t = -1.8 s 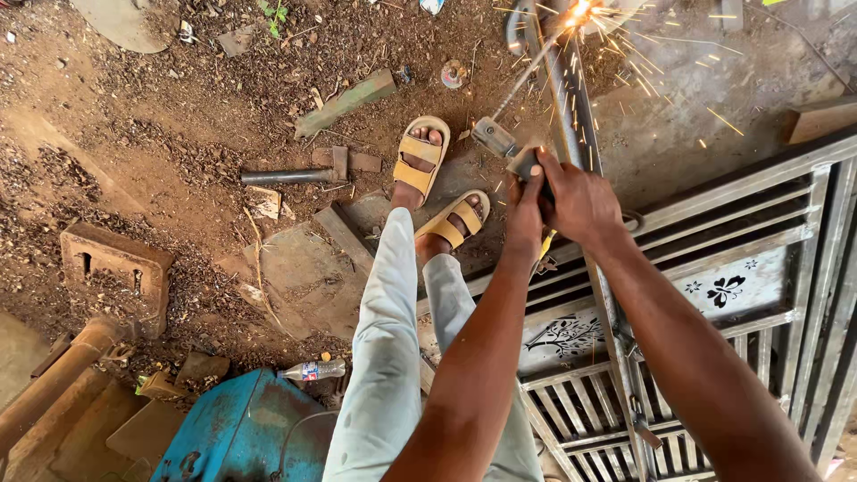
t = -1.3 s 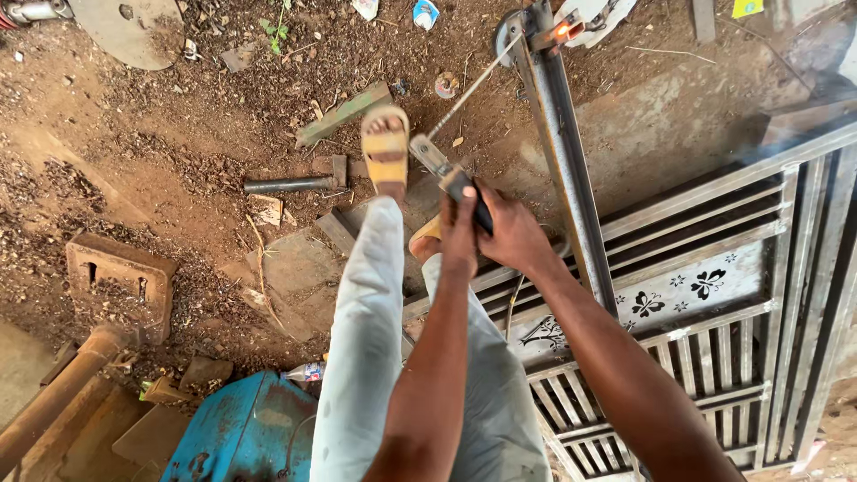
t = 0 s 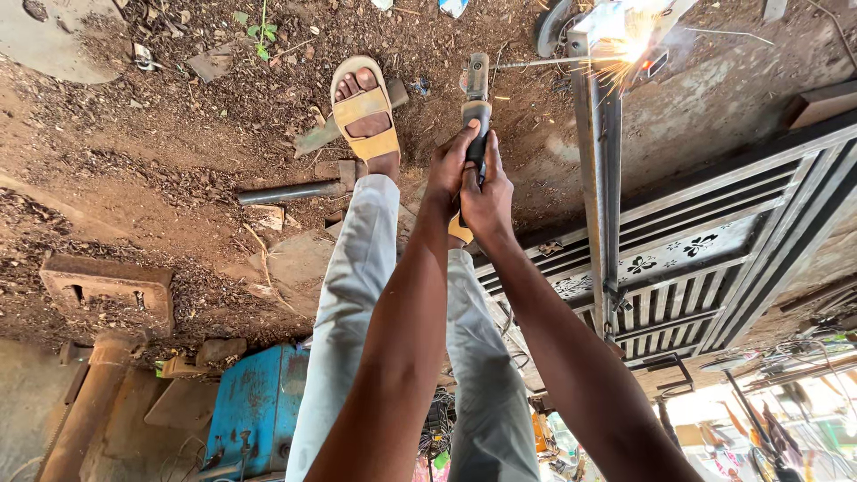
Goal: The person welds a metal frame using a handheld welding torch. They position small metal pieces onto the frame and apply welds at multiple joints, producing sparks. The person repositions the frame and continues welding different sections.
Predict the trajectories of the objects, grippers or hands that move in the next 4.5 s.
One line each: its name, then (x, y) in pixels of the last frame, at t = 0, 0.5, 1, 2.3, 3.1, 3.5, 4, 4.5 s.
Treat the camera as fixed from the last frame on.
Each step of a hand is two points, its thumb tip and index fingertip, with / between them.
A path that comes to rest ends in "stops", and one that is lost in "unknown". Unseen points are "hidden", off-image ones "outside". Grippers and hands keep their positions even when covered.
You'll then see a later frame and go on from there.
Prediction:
welding torch (electrode holder): (475, 108) (476, 109) (473, 109) (478, 115) (484, 105) (493, 100) (501, 89) (517, 70)
left hand: (475, 118)/(486, 131) (474, 120)/(485, 135) (470, 118)/(481, 134) (479, 124)/(488, 145) (486, 119)/(491, 126) (493, 110)/(502, 119) (503, 100)/(513, 113) (517, 82)/(525, 97)
right hand: (470, 165)/(495, 128) (469, 164)/(494, 128) (470, 167)/(490, 131) (476, 170)/(496, 137) (484, 162)/(503, 126) (489, 155)/(512, 123) (497, 149)/(522, 113) (513, 132)/(537, 95)

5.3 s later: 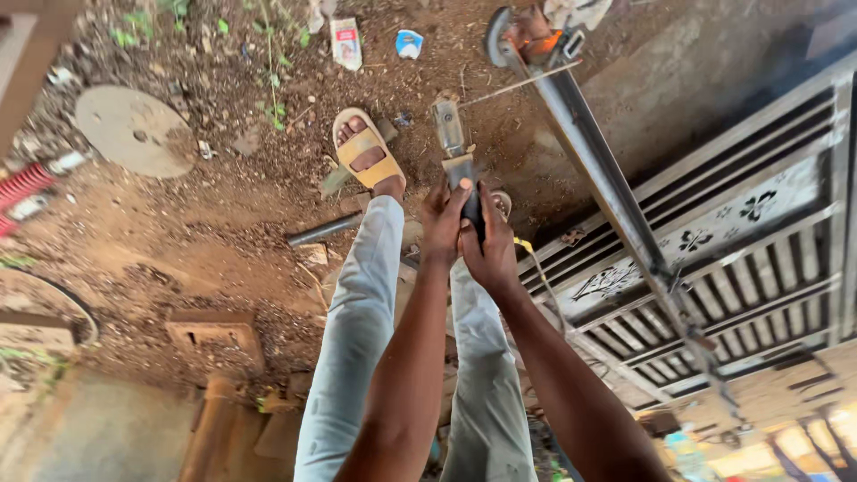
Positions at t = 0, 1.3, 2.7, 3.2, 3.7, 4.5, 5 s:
welding torch (electrode holder): (458, 163) (494, 411) (383, 384) (382, 370) (399, 374) (416, 372) (420, 367)
short thin metal rod: hidden hidden hidden hidden (547, 296) (560, 266) (561, 266)
left hand: (467, 182)/(462, 164) (532, 308)/(527, 292) unknown
right hand: (469, 224)/(486, 185) (477, 425)/(478, 419) (392, 383)/(377, 386) (390, 370)/(377, 371) (408, 376)/(394, 376) (422, 375)/(411, 379) (424, 371)/(414, 371)

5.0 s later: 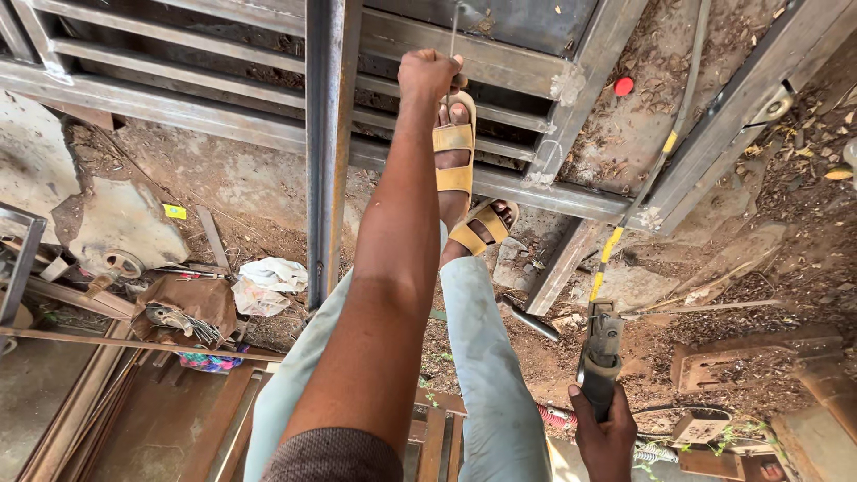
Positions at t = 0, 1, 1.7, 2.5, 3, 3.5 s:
welding torch (electrode holder): (601, 364) (592, 362) (614, 348) outside hidden hidden
short thin metal rod: (453, 47) (473, 113) hidden hidden hidden hidden
left hand: (464, 54)/(460, 66) (509, 85)/(514, 90) (323, 287)/(319, 268) (390, 251)/(393, 250) unknown
right hand: (573, 390)/(587, 388) (572, 392)/(584, 388) (591, 384)/(605, 368) outside unknown

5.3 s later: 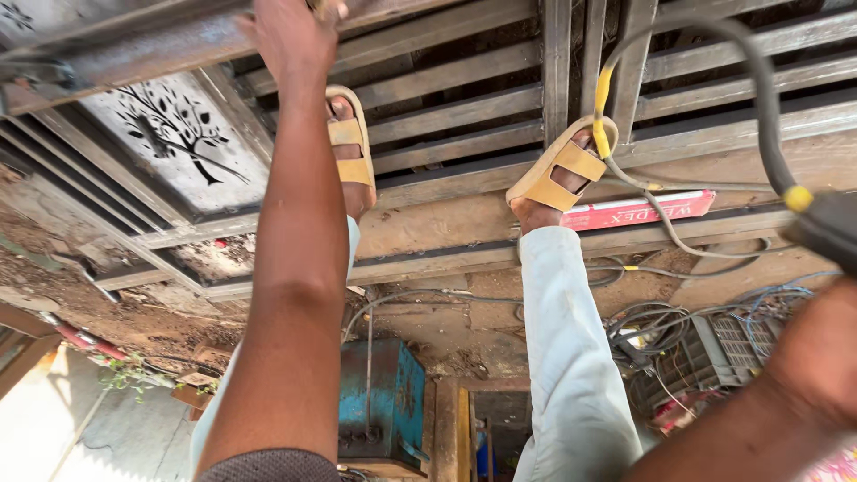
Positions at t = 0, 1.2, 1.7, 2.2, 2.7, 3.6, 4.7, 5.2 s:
welding torch (electrode holder): (828, 225) (613, 158) (497, 164) (465, 136) (454, 124) (437, 105) (433, 103) (414, 93)
left hand: (329, 0)/outside outside outside outside outside outside outside outside
right hand: (810, 266)/(841, 218) (513, 228)/(595, 156) (458, 226)/(510, 152) (453, 200)/(484, 111) (462, 172)/(488, 91) (451, 147)/(464, 70) (448, 146)/(463, 74) (429, 141)/(446, 68)

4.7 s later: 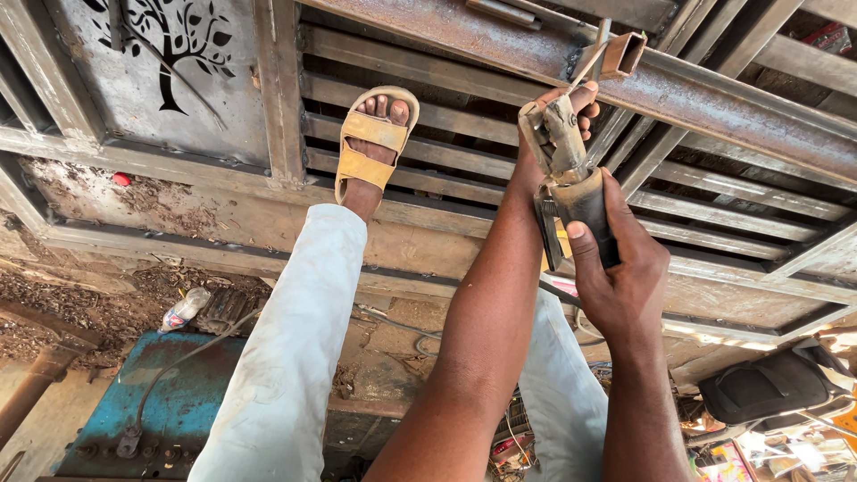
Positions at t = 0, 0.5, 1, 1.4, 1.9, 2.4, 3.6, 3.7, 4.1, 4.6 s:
left hand: (593, 84)/(591, 98) (598, 83)/(593, 95) (594, 83)/(589, 94) (594, 91)/(592, 102) (594, 88)/(592, 100) (595, 86)/(592, 103) (602, 82)/(598, 104) (601, 81)/(595, 100) (573, 86)/(591, 75) (601, 79)/(605, 84)

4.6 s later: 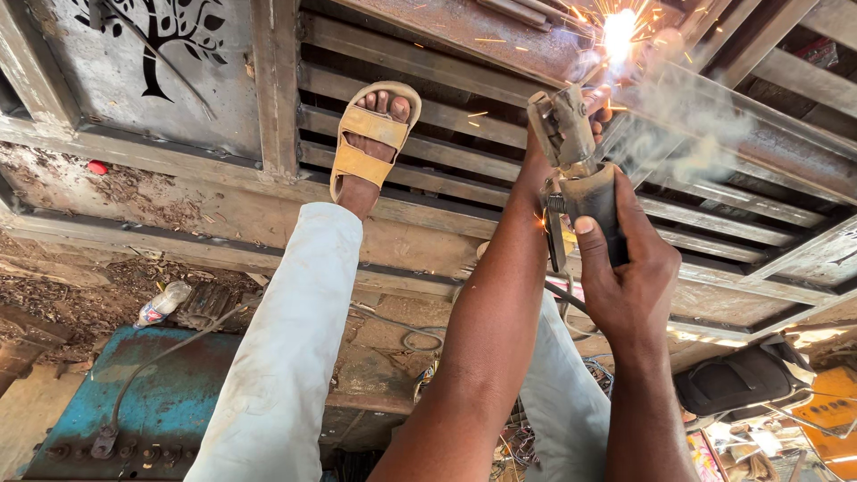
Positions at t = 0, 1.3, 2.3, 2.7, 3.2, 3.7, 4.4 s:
welding torch (electrode holder): (580, 171) (566, 213) (544, 197) (544, 191) (546, 175) (549, 159) (561, 156)
left hand: (605, 84)/(607, 89) (532, 115)/(547, 116) (538, 271)/(512, 215) (535, 258)/(518, 200) (535, 251)/(498, 191) (546, 239)/(507, 183) (552, 242)/(512, 183)
right hand: (580, 218)/(618, 170) (562, 255)/(590, 213) (547, 242)/(583, 207) (538, 237)/(574, 196) (538, 215)/(566, 185) (539, 199)/(576, 167) (549, 196)/(581, 165)

